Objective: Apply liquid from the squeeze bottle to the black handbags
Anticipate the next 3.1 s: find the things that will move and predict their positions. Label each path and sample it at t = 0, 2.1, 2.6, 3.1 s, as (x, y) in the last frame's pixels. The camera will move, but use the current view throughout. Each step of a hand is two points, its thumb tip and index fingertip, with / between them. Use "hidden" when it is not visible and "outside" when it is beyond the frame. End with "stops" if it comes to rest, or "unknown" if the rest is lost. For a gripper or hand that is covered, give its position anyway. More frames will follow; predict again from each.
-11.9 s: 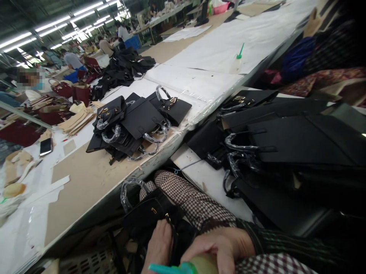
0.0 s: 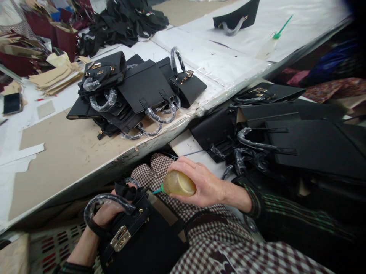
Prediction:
yellowish squeeze bottle with green nozzle: (178, 184) (192, 202) (193, 202) (192, 177)
right hand: (172, 198)/(168, 173) (187, 217)/(179, 191) (188, 218)/(179, 193) (187, 181)/(184, 167)

